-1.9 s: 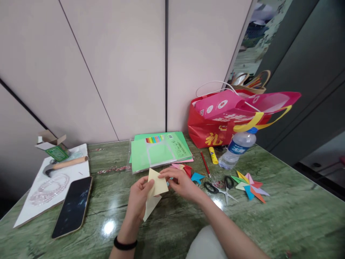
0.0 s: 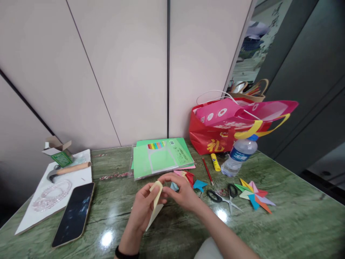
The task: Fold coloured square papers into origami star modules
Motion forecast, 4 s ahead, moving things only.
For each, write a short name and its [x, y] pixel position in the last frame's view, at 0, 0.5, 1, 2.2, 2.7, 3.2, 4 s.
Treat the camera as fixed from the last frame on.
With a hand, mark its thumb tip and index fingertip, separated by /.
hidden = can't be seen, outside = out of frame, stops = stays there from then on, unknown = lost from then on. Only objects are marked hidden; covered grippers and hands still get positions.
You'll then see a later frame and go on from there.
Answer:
pale yellow origami paper: [156, 191] [161, 197] [164, 198] [162, 188] [162, 182] stops
left hand: [162, 187]/[162, 187] [163, 188]/[162, 188] [162, 189]/[159, 185] [163, 190]/[163, 190] [161, 189]/[158, 179] [161, 187]/[156, 185] [162, 187]/[158, 188]
right hand: [163, 188]/[159, 182] [163, 188]/[159, 185] [164, 188]/[161, 186] [164, 185]/[164, 184] [165, 184]/[166, 174] [164, 186]/[165, 172] [161, 188]/[162, 183]

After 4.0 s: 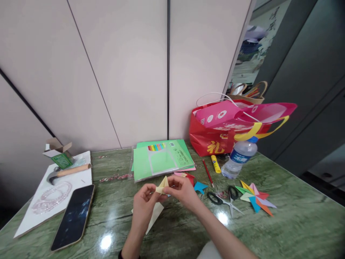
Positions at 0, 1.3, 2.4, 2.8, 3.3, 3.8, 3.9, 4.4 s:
pale yellow origami paper: [163, 186] [167, 185] [171, 187] [171, 189] [161, 186] [167, 179] [180, 168] [192, 172]
left hand: [162, 189]/[158, 190] [171, 196]/[168, 194] [172, 198]/[170, 200] [175, 200]/[174, 200] [168, 192]/[167, 193] [168, 191]/[166, 194] [165, 192]/[162, 191] [149, 212]/[144, 191]
right hand: [162, 191]/[162, 186] [165, 189]/[170, 193] [162, 194]/[164, 194] [161, 195]/[162, 195] [164, 189]/[166, 188] [170, 181]/[173, 179] [182, 171]/[184, 170] [194, 168]/[193, 166]

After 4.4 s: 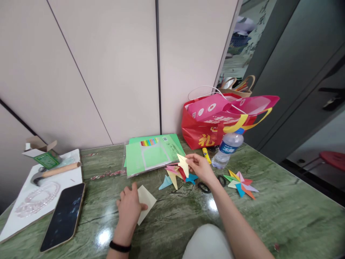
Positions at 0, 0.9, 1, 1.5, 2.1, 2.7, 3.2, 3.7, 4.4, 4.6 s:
pale yellow origami paper: [183, 165] [175, 168] stops
pale yellow square paper: [145, 201] [154, 187] [156, 184] [156, 180] [156, 175] [154, 179] [155, 184] [156, 185] stops
left hand: [142, 205]/[136, 186] [156, 185]/[159, 183] [155, 183]/[159, 182] [156, 185]/[150, 174] [151, 182]/[149, 174] [151, 181]/[149, 178] stops
right hand: [185, 161]/[185, 159] [159, 191]/[162, 189] [160, 184]/[163, 185] [159, 184]/[163, 181] [158, 195]/[157, 180] [159, 183]/[162, 182] [158, 185]/[156, 182] stops

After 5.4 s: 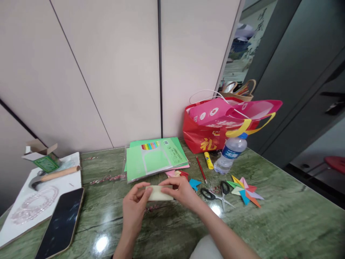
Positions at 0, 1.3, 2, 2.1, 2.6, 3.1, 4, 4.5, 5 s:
left hand: [153, 188]/[149, 184] [153, 188]/[149, 183] [152, 188]/[149, 184] [152, 188]/[149, 185] [152, 188]/[150, 186] [155, 190]/[152, 186] [162, 193]/[161, 192] [161, 193]/[159, 190] [159, 192]/[158, 190]
right hand: [161, 190]/[158, 189] [161, 190]/[160, 189] [161, 189]/[160, 190] [161, 189]/[160, 189] [161, 190]/[161, 190] [162, 189]/[162, 192] [163, 185]/[164, 189] [164, 191]/[164, 195] [160, 202]/[161, 185]

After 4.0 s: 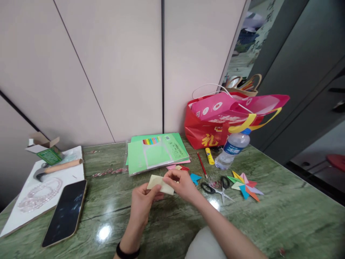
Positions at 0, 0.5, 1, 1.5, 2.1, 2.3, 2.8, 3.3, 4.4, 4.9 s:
left hand: [163, 185]/[161, 185] [162, 186]/[160, 183] [160, 185]/[159, 183] [159, 183]/[158, 181] [152, 180]/[150, 178] [153, 180]/[152, 178] [160, 184]/[157, 178] [165, 189]/[163, 185] [163, 187]/[163, 183] [163, 186]/[161, 183]
right hand: [164, 179]/[165, 183] [164, 184]/[165, 188] [161, 194]/[162, 178] [161, 194]/[163, 183] [162, 185]/[165, 180] [163, 186]/[165, 176] [165, 185]/[161, 183] [164, 187]/[161, 180] [170, 186]/[165, 178] [170, 177]/[166, 174]

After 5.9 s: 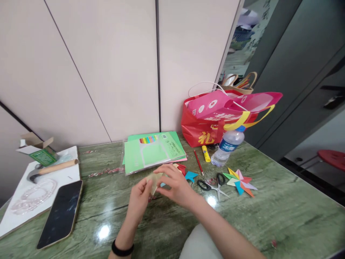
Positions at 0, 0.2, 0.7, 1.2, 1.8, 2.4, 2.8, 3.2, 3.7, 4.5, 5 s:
pale yellow square paper: [155, 181] [154, 178] [158, 176] [156, 173] stops
left hand: [154, 181]/[157, 183] [150, 179]/[153, 174] [155, 182]/[154, 171] [155, 183]/[153, 176] [155, 184]/[154, 176] [155, 184]/[154, 178] [158, 186]/[157, 180] [158, 186]/[157, 181] [159, 188]/[160, 182] [157, 183]/[157, 175] [156, 182]/[156, 178]
right hand: [157, 188]/[157, 189] [156, 192]/[157, 193] [158, 184]/[159, 183] [158, 184]/[161, 180] [158, 183]/[161, 179] [158, 183]/[161, 179] [158, 184]/[161, 180] [158, 184]/[161, 180] [158, 186]/[161, 182] [158, 184]/[164, 162] [160, 185]/[162, 165]

